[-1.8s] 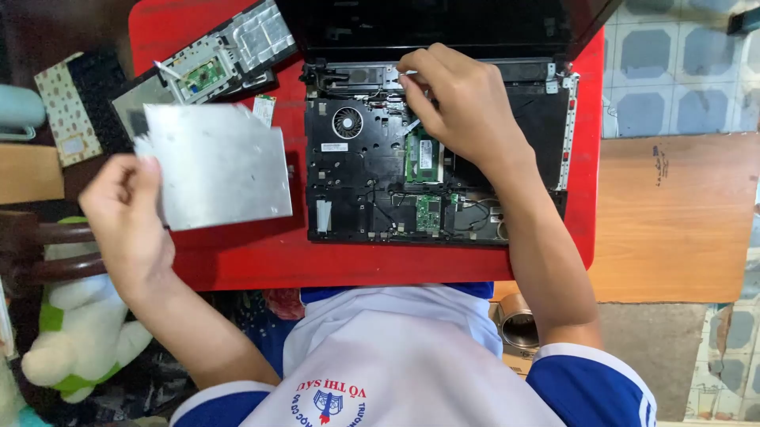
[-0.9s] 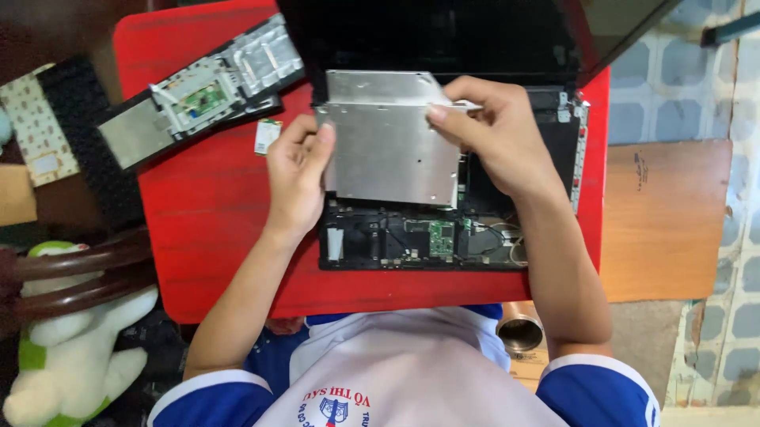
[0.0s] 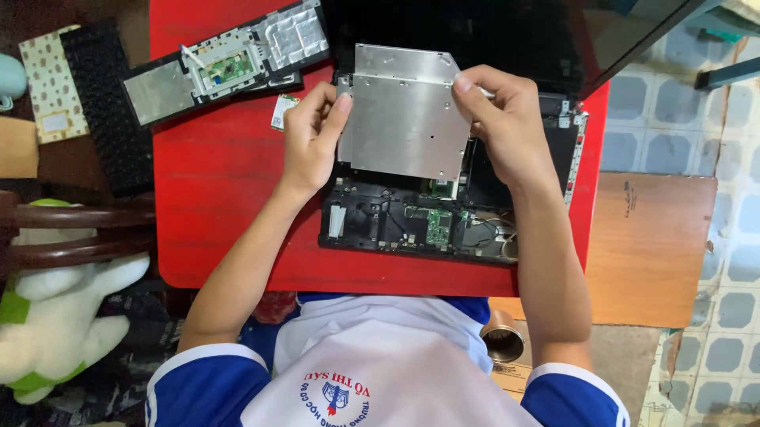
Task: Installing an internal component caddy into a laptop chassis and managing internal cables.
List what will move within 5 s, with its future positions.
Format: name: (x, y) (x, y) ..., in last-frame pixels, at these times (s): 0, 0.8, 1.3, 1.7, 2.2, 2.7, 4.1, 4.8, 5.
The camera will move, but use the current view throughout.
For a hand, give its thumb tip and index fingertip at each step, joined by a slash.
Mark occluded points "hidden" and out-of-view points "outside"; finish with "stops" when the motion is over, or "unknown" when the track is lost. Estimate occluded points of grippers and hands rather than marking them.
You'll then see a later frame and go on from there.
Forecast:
silver optical disc drive: (404, 114) (444, 128) (435, 131) (451, 135) (442, 143) (435, 151) (450, 141) (445, 145) (445, 144)
thin perforated metal cover plate: hidden (376, 138) (382, 146) (393, 150) (397, 153) (397, 152) (389, 146) stops
small white screwdriver: (484, 91) (535, 94) (507, 106) (503, 82) (445, 89) (444, 99) (471, 99) (475, 91) (477, 92)
left hand: (348, 99)/(341, 124) (362, 114)/(348, 143) (376, 129)/(359, 142) (387, 133)/(368, 149) (391, 142)/(374, 154) (392, 146)/(377, 150) (365, 135)/(353, 145) (388, 173)/(377, 112) (390, 186)/(391, 116)
right hand: (456, 78)/(459, 108) (504, 96)/(510, 107) (495, 112)/(496, 101) (478, 127)/(488, 97) (423, 210)/(431, 91) (423, 202)/(428, 97) (446, 187)/(454, 101) (455, 151)/(461, 102) (459, 149)/(462, 102)

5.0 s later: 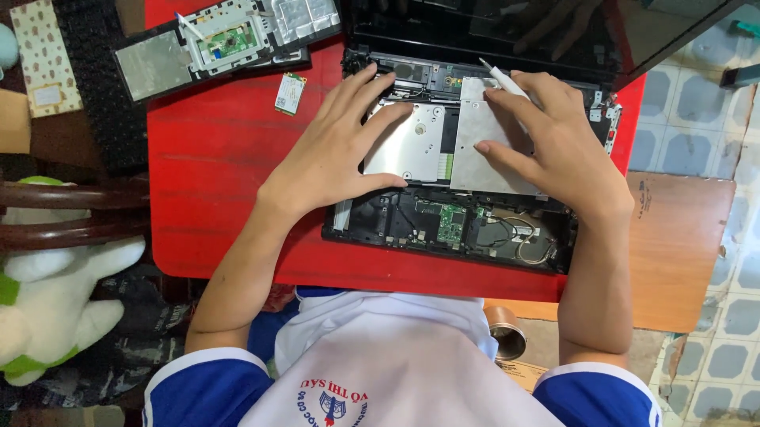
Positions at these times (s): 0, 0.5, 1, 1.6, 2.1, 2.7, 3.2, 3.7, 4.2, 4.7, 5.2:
thin perforated metal cover plate: (405, 141) (405, 141) (407, 140) (410, 142) (411, 143) (410, 143) (412, 142) (413, 136) (372, 78) (401, 90) (406, 94)
small white screwdriver: (507, 83) (517, 81) (518, 80) (523, 79) (523, 79) (523, 78) (524, 78) (525, 75) (527, 72) (539, 91) (509, 94)
left hand: (405, 183)/(410, 107) (397, 184)/(405, 116) (400, 177)/(404, 122) (405, 186)/(412, 111) (404, 193)/(413, 114) (397, 189)/(412, 116) (399, 186)/(412, 123) (404, 174)/(409, 122) (332, 77)/(344, 88) (377, 109)/(375, 80) (404, 133)/(386, 78)
right hand: (483, 146)/(490, 93) (496, 125)/(499, 89) (497, 124)/(499, 91) (501, 124)/(503, 88) (502, 126)/(506, 91) (501, 127)/(504, 93) (502, 126)/(506, 92) (504, 124)/(505, 89) (525, 103)/(513, 87) (553, 97)/(541, 91) (501, 76)/(501, 70)

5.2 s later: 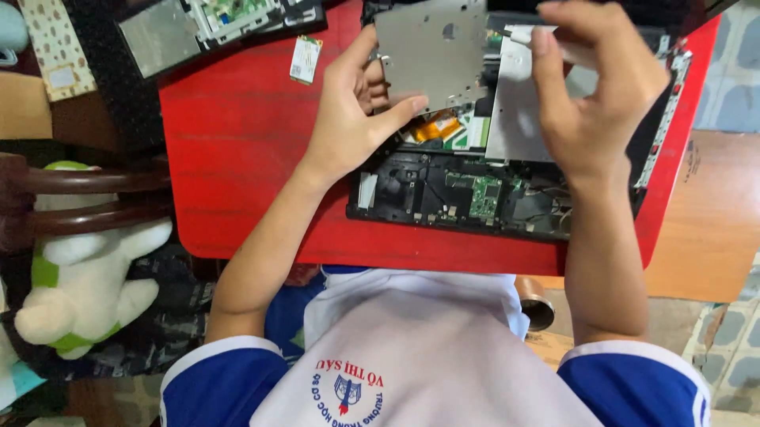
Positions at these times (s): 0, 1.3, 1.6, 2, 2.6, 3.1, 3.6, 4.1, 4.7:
thin perforated metal cover plate: (432, 55) (452, 84) (452, 78) (453, 78) (457, 87) (461, 81) (460, 78) (451, 75) (444, 71)
small white screwdriver: (558, 47) (554, 51) (552, 49) (544, 59) (488, 66) (499, 56) (490, 61) (483, 65) (479, 62)
left hand: (430, 101)/(409, 36) (441, 129)/(442, 66) (439, 127)/(440, 64) (435, 123)/(441, 67) (439, 125)/(445, 65) (441, 118)/(446, 61) (437, 110)/(443, 60) (429, 102)/(427, 62) (421, 98)/(416, 60)
right hand: (550, 24)/(549, 17) (543, 34)/outside (542, 35)/(543, 2) (537, 48)/(555, 20) (505, 66)/(503, 48) (505, 58)/(512, 50) (498, 61)/(501, 54) (485, 72)/(487, 66) (488, 74)/(486, 65)

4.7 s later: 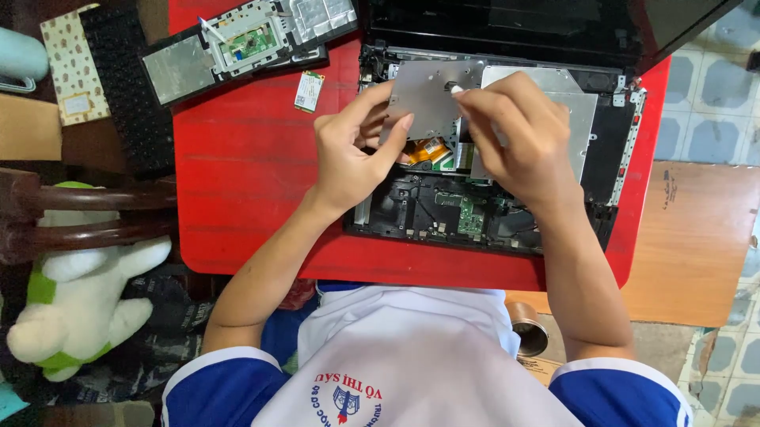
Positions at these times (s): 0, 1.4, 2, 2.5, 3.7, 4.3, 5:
thin perforated metal cover plate: (429, 98) (444, 95) (462, 95) (485, 98) (474, 104) (457, 90) (437, 89)
small white screwdriver: (458, 91) (462, 85) (476, 72) (486, 76) (510, 92) (482, 111) (474, 109)
left hand: (409, 122)/(404, 89) (422, 132)/(422, 101) (430, 138)/(436, 119) (441, 156)/(452, 118) (388, 111)/(398, 81) (387, 107)/(396, 80) (380, 107)/(394, 80)
right hand: (466, 101)/(463, 94) (472, 107)/(459, 93) (485, 100)/(475, 89) (495, 101)/(495, 99) (513, 103)/(530, 110) (482, 120)/(493, 128) (480, 128)/(497, 127)

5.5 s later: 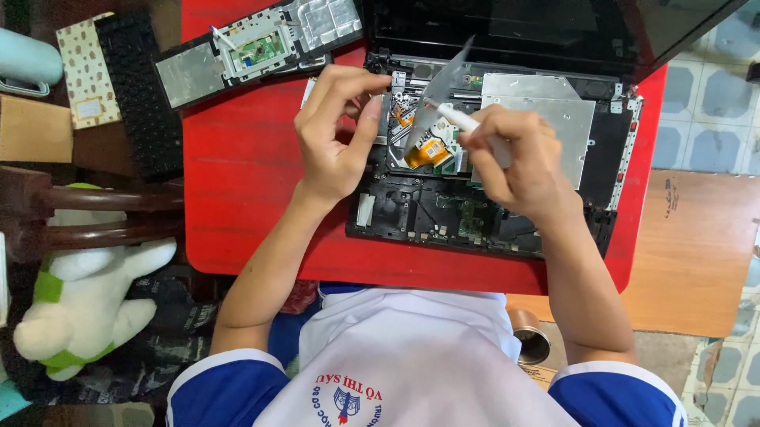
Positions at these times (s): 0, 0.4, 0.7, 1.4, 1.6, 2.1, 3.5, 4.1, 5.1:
thin perforated metal cover plate: (436, 97) (427, 104) (416, 147) (414, 155) (407, 147) (387, 157) (401, 218) (404, 195) (388, 195)
small white screwdriver: (463, 122) (451, 127) (452, 141) (450, 132) (446, 129) (426, 139) (424, 238) (439, 171) (428, 189)
left hand: (375, 99)/(387, 85) (401, 117)/(408, 110) (411, 125)/(409, 125) (408, 116)/(403, 144) (401, 113)/(395, 144) (396, 126)/(385, 156) (401, 223)/(365, 246) (396, 152)/(381, 181) (387, 193)/(373, 183)
right hand: (474, 139)/(485, 135) (461, 144)/(476, 136) (458, 146)/(464, 141) (452, 126)/(448, 123) (458, 140)/(441, 124) (449, 138)/(444, 165) (438, 247)/(470, 271) (461, 177)/(457, 194) (447, 190)/(443, 211)

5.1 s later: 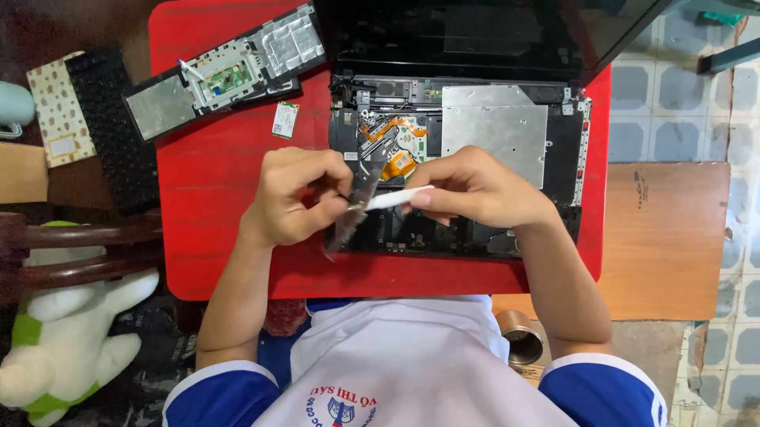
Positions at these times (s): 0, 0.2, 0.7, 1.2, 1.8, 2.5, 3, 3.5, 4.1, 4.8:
thin perforated metal cover plate: (356, 206) (447, 183) (414, 121) (394, 163) (337, 107) (357, 123) (495, 147) (395, 96) (419, 84) (537, 108)
small white screwdriver: (394, 198) (470, 167) (414, 129) (379, 166) (413, 112) (411, 124) (429, 116) (451, 108) (468, 103) hidden
left hand: (353, 204)/(342, 196) (272, 252)/(318, 198) (273, 133)/(312, 133) (409, 221)/(391, 104) (372, 138)/(306, 60) (388, 164)/(346, 66) (295, 183)/(316, 61) (296, 177)/(320, 60) (292, 169)/(320, 60) (289, 179)/(315, 63)
right hand: (412, 197)/(411, 217) (431, 191)/(423, 204) (438, 143)/(428, 167) (407, 171)/(412, 187) (429, 120)/(416, 108) (422, 128)/(405, 121) (497, 139)/(490, 140) (458, 123)/(435, 142) (477, 118)/(453, 133) (496, 127)/(473, 136)

